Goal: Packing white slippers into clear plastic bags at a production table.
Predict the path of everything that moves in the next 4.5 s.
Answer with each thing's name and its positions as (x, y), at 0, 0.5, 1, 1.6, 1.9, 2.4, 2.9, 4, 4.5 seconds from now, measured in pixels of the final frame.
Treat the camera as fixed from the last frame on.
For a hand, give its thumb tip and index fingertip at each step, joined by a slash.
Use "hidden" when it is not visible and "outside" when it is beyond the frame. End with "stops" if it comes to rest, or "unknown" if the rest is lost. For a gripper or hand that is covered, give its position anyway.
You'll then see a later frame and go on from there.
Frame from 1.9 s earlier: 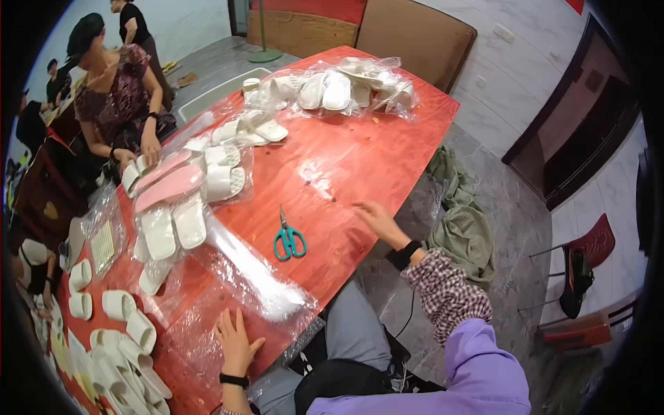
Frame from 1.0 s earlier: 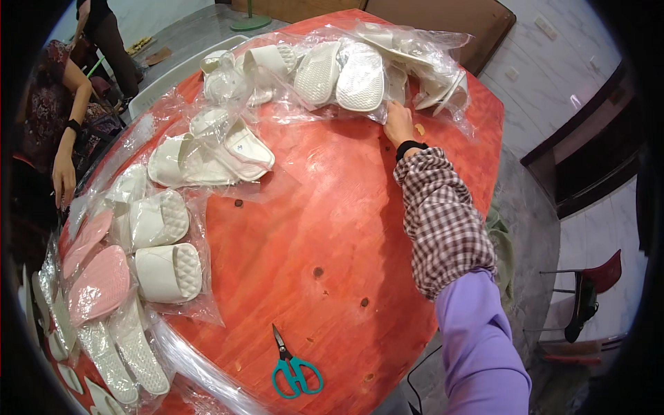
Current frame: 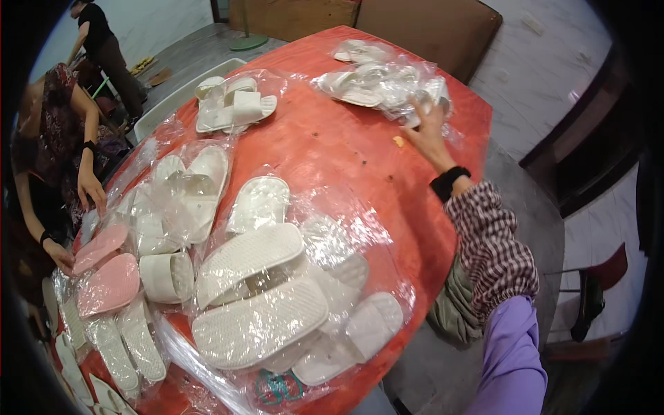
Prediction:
pair of white slippers: (358, 87) (348, 94) (291, 158) (179, 375) (192, 372) (192, 383) outside outside outside
clear plastic bag: (358, 87) (347, 95) (295, 156) (179, 394) (203, 400) outside outside outside outside
pair of white slippers: (407, 91) (396, 95) (367, 139) (231, 317) (210, 336) stops
clear plastic bag: (407, 91) (396, 95) (367, 139) (231, 317) (210, 336) stops
left hand: outside outside outside outside/(230, 404) outside/(219, 414) outside unknown
right hand: (398, 129)/(404, 98) (396, 123)/(396, 118) (369, 159)/(372, 159) (237, 402)/(221, 391) outside (243, 384)/(236, 383) outside (247, 407)/(229, 401) outside/(228, 412)

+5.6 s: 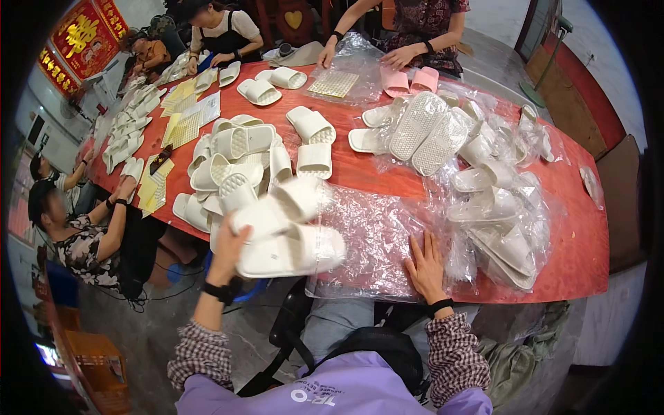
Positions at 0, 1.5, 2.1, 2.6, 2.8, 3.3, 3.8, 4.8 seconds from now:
pair of white slippers: (285, 230) (233, 157) (233, 157) (233, 157) (233, 157) (233, 157) (233, 157) hidden
pair of white slippers: (486, 192) (481, 196) (430, 174) (393, 240) (392, 244) (387, 246) (389, 243) (385, 239)
clear plastic bag: (486, 192) (476, 196) (412, 184) (376, 240) (378, 239) (378, 244) (379, 243) (372, 244)
left hand: (251, 226)/(245, 210) (396, 274)/(402, 247) (398, 274)/(402, 252) (346, 241)/(350, 225) (312, 224)/(314, 215) (331, 262)/(332, 256) (338, 245)/(345, 234) (363, 227)/(365, 222)
right hand: (408, 261)/(415, 237) (488, 208)/(476, 189) (467, 216)/(466, 197) (406, 266)/(409, 235) (408, 247)/(418, 221) (404, 255)/(415, 225) (409, 263)/(420, 238) (409, 259)/(422, 235)

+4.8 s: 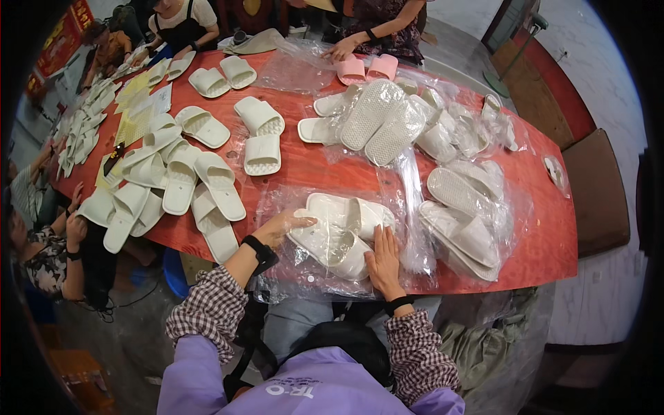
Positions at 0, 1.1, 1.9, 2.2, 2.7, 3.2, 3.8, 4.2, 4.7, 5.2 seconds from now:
pair of white slippers: (340, 233) (230, 206) stops
stacked pair of white slippers: (461, 239) (461, 239) (461, 239) (461, 239) (463, 247) (470, 228) (366, 202) (350, 219) (324, 237) (325, 241)
clear plastic bag: (461, 239) (461, 239) (461, 239) (461, 239) (457, 245) (467, 226) (365, 203) (341, 214) (324, 236) (325, 237)
bundle of white plastic strips: (413, 213) (413, 213) (443, 211) (451, 198) (426, 217) stops
left hand: (316, 221)/(319, 215) (351, 274)/(358, 247) (359, 274)/(373, 246) (369, 275)/(382, 233) (361, 260)/(365, 236) (354, 276)/(362, 252) (264, 246)/(274, 233) (265, 187)/(276, 178) (282, 240)/(271, 210) (280, 243)/(273, 210)
right hand: (366, 252)/(380, 227) (355, 256)/(368, 227) (450, 242)/(462, 222) (454, 219)/(467, 204) (461, 280)/(486, 268) (501, 258)/(510, 245) (409, 224)/(409, 217) (413, 230)/(410, 217) (389, 229)/(393, 212) (382, 225)/(384, 203)

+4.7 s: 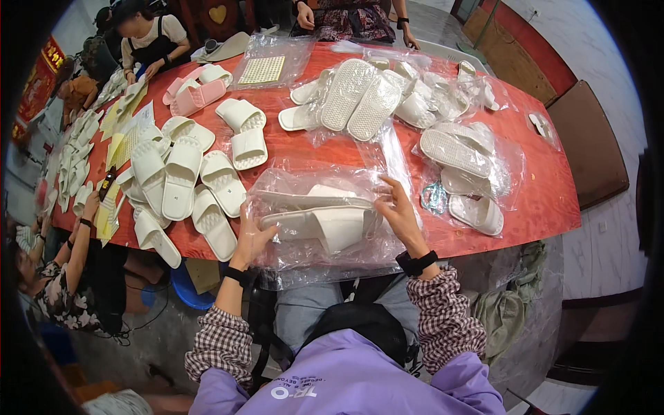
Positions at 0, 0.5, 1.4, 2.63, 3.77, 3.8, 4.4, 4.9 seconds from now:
stacked pair of white slippers: (316, 218) (318, 221) (157, 155) (195, 127) stops
clear plastic bag: (316, 218) (321, 217) (315, 214) (317, 170) (371, 202) (373, 206) (335, 208) (344, 214)
left hand: (276, 229)/(261, 202) (275, 233)/(263, 202) (141, 201)/(129, 184) (201, 216)/(205, 179) (378, 156)/(386, 144) (380, 163)/(388, 147) (349, 221)/(355, 190) (339, 224)/(319, 180)
right hand: (378, 198)/(379, 182) (371, 197)/(369, 174) (381, 184)/(390, 169) (415, 204)/(420, 197) (383, 272)/(379, 260) (385, 272)/(381, 260) (392, 196)/(386, 185) (398, 164)/(396, 157)

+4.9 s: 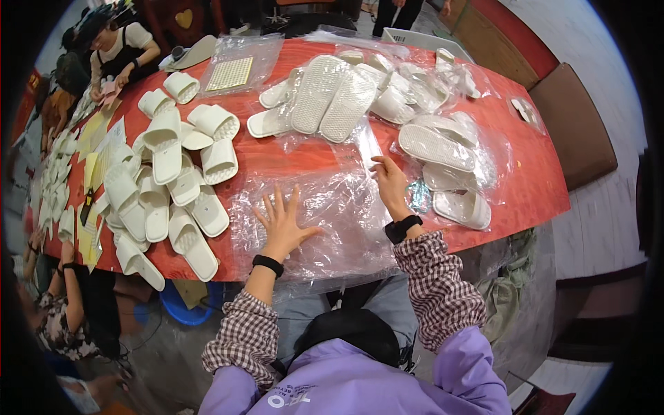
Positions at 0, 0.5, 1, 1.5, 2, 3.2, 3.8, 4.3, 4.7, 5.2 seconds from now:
bundle of white plastic strips: (370, 161) (370, 161) (388, 172) (366, 184) (347, 132) stops
bagged pair of white slippers: (332, 99) (332, 99) (332, 99) (332, 99) (332, 99) (348, 158) (352, 201) stops
left hand: (320, 233)/(296, 189) (328, 245)/(329, 213) (327, 254)/(341, 217) (335, 251)/(339, 210) (320, 219)/(321, 197) (319, 186)/(325, 166) outside/(219, 404) (253, 379)/(243, 362) (255, 397)/(254, 392) (189, 343)/(189, 332)
right hand: (377, 166)/(374, 159) (363, 233)/(354, 212) (412, 197)/(414, 180) (377, 220)/(374, 196) (344, 233)/(342, 202) (376, 209)/(370, 197) (442, 304)/(438, 300) unknown

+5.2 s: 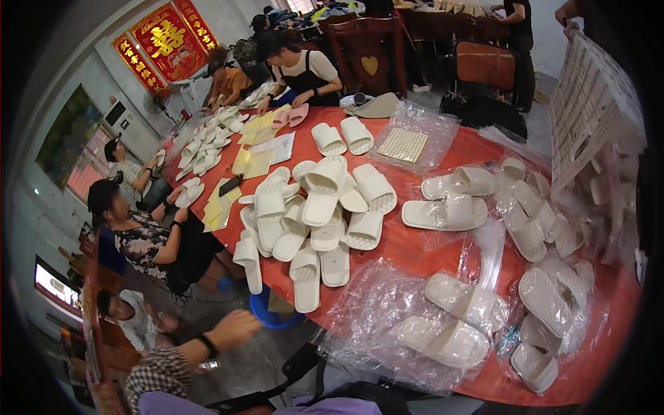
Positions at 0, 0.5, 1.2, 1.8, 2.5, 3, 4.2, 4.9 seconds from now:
bagged pair of white slippers: hidden hidden (568, 213) (568, 213) (575, 212) (558, 204) (553, 262) (553, 262)
bagged pair of white slippers: hidden hidden hidden hidden (616, 197) (616, 197) (543, 209) (528, 245)
left hand: (251, 337)/(257, 331) (305, 357)/(331, 349) (416, 352)/(445, 318) (417, 350)/(440, 316) (412, 350)/(437, 321) unknown

